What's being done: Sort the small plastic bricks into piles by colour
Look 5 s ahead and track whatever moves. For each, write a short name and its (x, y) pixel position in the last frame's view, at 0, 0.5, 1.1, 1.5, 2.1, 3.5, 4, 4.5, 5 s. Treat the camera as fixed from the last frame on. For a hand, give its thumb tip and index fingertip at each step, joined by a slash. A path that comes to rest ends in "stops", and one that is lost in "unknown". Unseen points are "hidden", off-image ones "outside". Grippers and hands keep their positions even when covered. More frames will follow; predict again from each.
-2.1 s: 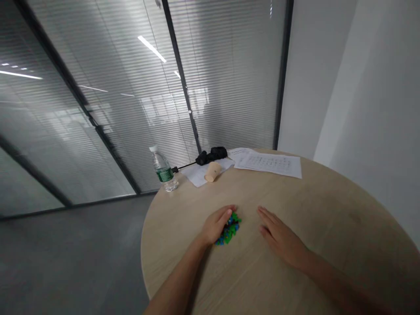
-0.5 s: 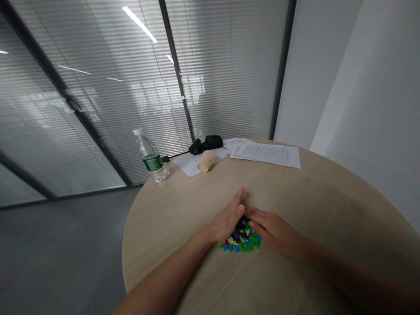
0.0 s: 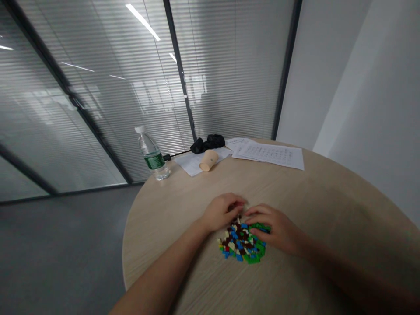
small green brick: hidden hidden (249, 212) (237, 199) hidden hidden hidden hidden hidden
left hand: (243, 210)/(247, 206) (244, 214)/(249, 214) (252, 217)/(248, 217) (235, 202)/(235, 204) (232, 209)/(235, 206) (240, 214)/(243, 217) (224, 207)/(228, 206) (222, 205)/(221, 205) (234, 211)/(235, 211)
right hand: (251, 229)/(243, 226) (249, 230)/(244, 230) (253, 213)/(252, 214) (256, 211)/(250, 201) (253, 223)/(249, 228) (259, 229)/(263, 234) (262, 234)/(261, 235) stops

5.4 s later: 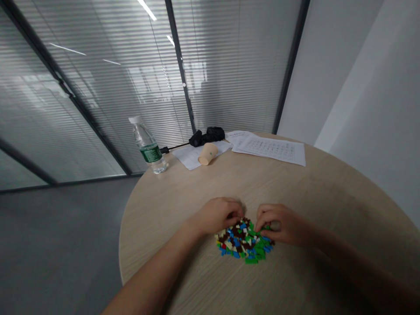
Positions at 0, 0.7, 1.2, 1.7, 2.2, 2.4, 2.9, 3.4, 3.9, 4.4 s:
small green brick: hidden (250, 215) (223, 188) (233, 200) stops
left hand: (238, 221)/(242, 222) (250, 221)/(250, 216) (224, 192)/(224, 192) (233, 202)/(232, 201) (227, 203)/(225, 201) (223, 203)/(223, 202) (229, 203)/(230, 204) (235, 207)/(235, 208) (234, 207)/(235, 209) (221, 201)/(225, 202)
right hand: (261, 234)/(257, 235) (251, 217)/(256, 213) (258, 206)/(258, 204) (257, 210)/(254, 209) (252, 217)/(250, 217) (252, 211)/(246, 207) (245, 218)/(235, 220) (246, 222)/(242, 225) (248, 219)/(248, 223) (247, 214)/(248, 216)

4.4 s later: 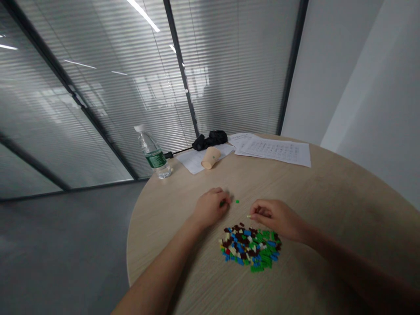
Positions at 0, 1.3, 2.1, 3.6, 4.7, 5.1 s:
small cream brick: (249, 216) (246, 200) stops
left hand: (225, 204)/(229, 206) (238, 220)/(240, 221) (239, 223)/(241, 225) (226, 204)/(226, 202) (239, 206)/(242, 203) (226, 203)/(227, 206)
right hand: (251, 217)/(252, 220) (251, 200)/(251, 202) (251, 201)/(251, 202) (255, 201)/(254, 200) (255, 206)/(247, 202) (256, 205)/(250, 205)

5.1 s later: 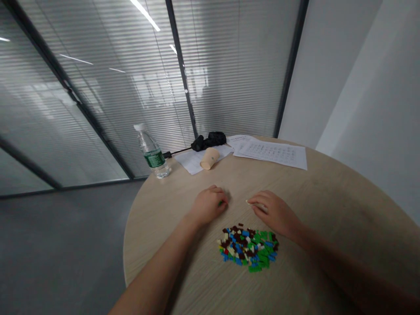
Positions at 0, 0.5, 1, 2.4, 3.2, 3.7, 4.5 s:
small cream brick: hidden hidden hidden (234, 222) (255, 200) hidden hidden
left hand: (224, 203)/(226, 207) (222, 207)/(225, 208) (222, 231)/(227, 233) (232, 222)/(235, 224) (237, 203)/(242, 200) (226, 197)/(230, 198) (228, 201)/(230, 202)
right hand: (254, 206)/(248, 206) (254, 208)/(246, 207) (254, 207)/(247, 204) (250, 208)/(246, 208) (257, 201)/(255, 201) (251, 204)/(246, 203) (244, 204)/(237, 203)

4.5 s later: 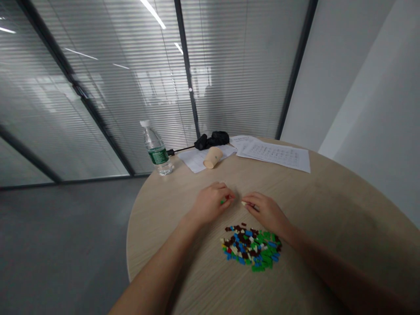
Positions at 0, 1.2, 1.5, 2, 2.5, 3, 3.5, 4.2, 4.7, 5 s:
small dark brown brick: (228, 228) (228, 228) (228, 229) (238, 219) (247, 210) (255, 202) (251, 204) hidden hidden hidden
left hand: (231, 200)/(233, 201) (227, 225)/(233, 225) (224, 235)/(229, 233) (235, 213)/(236, 216) (249, 206)/(247, 210) (243, 205)/(246, 200) (241, 205)/(243, 205) (236, 204)/(240, 204) (235, 204)/(243, 204) (240, 207)/(245, 203)
right hand: (247, 204)/(240, 203) (254, 207)/(245, 205) (254, 209)/(247, 210) (251, 212)/(246, 208) (251, 208)/(248, 209) (256, 204)/(256, 206) (253, 203)/(251, 205) (247, 220)/(245, 222) (246, 224)/(240, 226) (250, 218)/(249, 220)

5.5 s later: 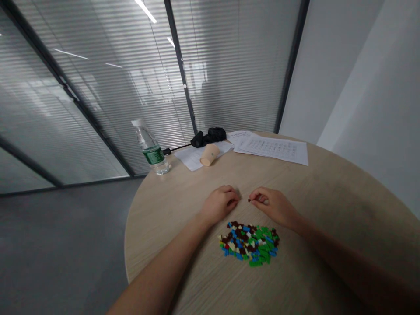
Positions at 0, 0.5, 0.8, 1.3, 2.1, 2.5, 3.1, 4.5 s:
left hand: (236, 203)/(239, 204) (235, 202)/(239, 204) (232, 203)/(239, 200) (234, 203)/(237, 201) (233, 201)/(237, 201) (234, 202)/(239, 199) (235, 203)/(239, 200) (230, 225)/(236, 225)

